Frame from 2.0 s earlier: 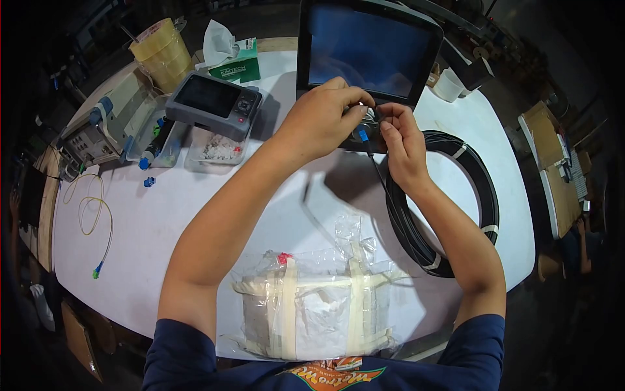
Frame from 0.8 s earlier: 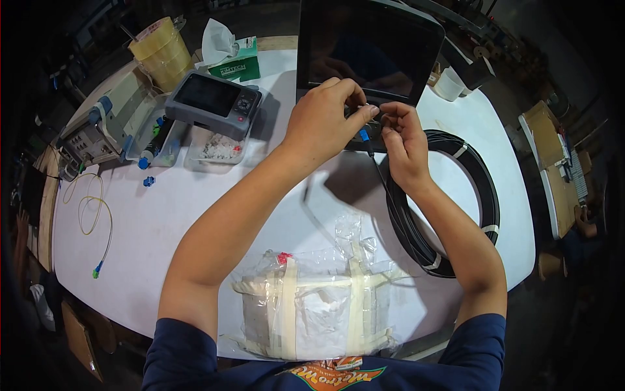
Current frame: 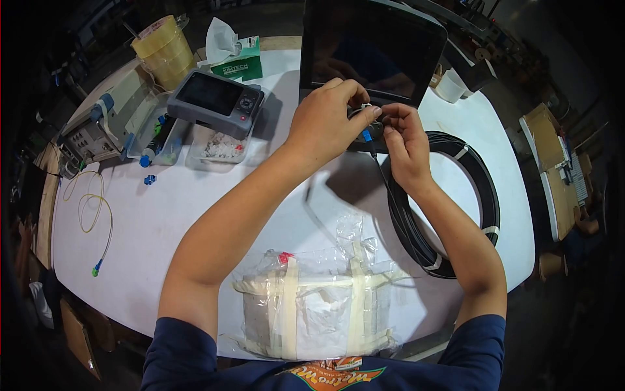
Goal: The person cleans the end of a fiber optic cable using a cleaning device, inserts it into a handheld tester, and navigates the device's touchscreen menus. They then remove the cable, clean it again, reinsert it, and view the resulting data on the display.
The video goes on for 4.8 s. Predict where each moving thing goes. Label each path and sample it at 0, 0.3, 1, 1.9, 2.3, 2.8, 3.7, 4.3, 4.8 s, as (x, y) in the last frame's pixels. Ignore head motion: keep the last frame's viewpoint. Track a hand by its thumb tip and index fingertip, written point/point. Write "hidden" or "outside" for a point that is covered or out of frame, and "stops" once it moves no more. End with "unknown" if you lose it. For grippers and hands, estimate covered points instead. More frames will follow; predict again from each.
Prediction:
left hand: (379, 112)/(360, 104) (374, 111)/(364, 105) (376, 111)/(361, 105) (376, 112)/(362, 102) (366, 109)/(368, 105) (374, 111)/(364, 104) (370, 111)/(367, 103) (367, 109)/(365, 105) (362, 108)/(367, 104)
right hand: (388, 124)/(385, 110) (383, 120)/(379, 113) (385, 123)/(381, 111) (387, 123)/(384, 112) (390, 129)/(383, 108) (386, 120)/(379, 113) (384, 120)/(380, 111) (386, 118)/(387, 112) (359, 151)/(365, 141)

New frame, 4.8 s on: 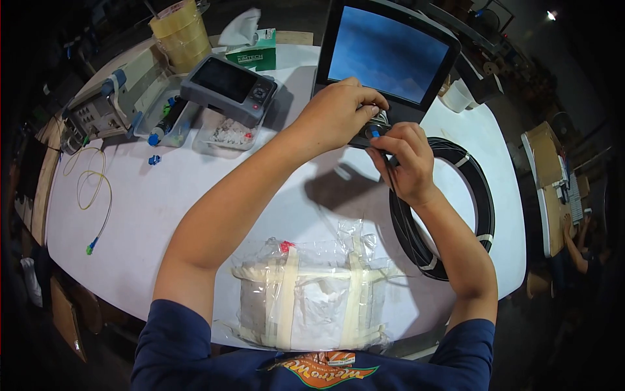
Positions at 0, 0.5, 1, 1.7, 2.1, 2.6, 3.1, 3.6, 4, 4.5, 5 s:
black fiber cable end with blue connector: (375, 135) (338, 278) (323, 299) (370, 219) (377, 222) (379, 224) (391, 207) (372, 262) (393, 260) (391, 248) (396, 255)
gray handheld fiber tester: (229, 88) (229, 88) (229, 88) (229, 88) (230, 87) (234, 82) (324, 249) (342, 289) (346, 291) (351, 290) (352, 283)
left hand: (374, 109)/(379, 106) (377, 108)/(378, 103) (373, 106)/(374, 104) (247, 103)/(244, 88) (208, 53)/(200, 71) (211, 41)/(201, 55) (254, 179)/(276, 186) (309, 245)/(325, 226) (338, 216)/(358, 222) (349, 214)/(364, 225) (348, 214)/(362, 226)
right hand: (368, 149)/(375, 141) (340, 280)/(337, 264) (326, 304)/(321, 292) (369, 239)/(366, 230) (375, 251)/(371, 244) (390, 244)/(383, 238) (400, 226)/(403, 212) (393, 278)/(393, 261) (409, 276)/(411, 259) (406, 266)/(410, 248) (412, 263)/(421, 252)

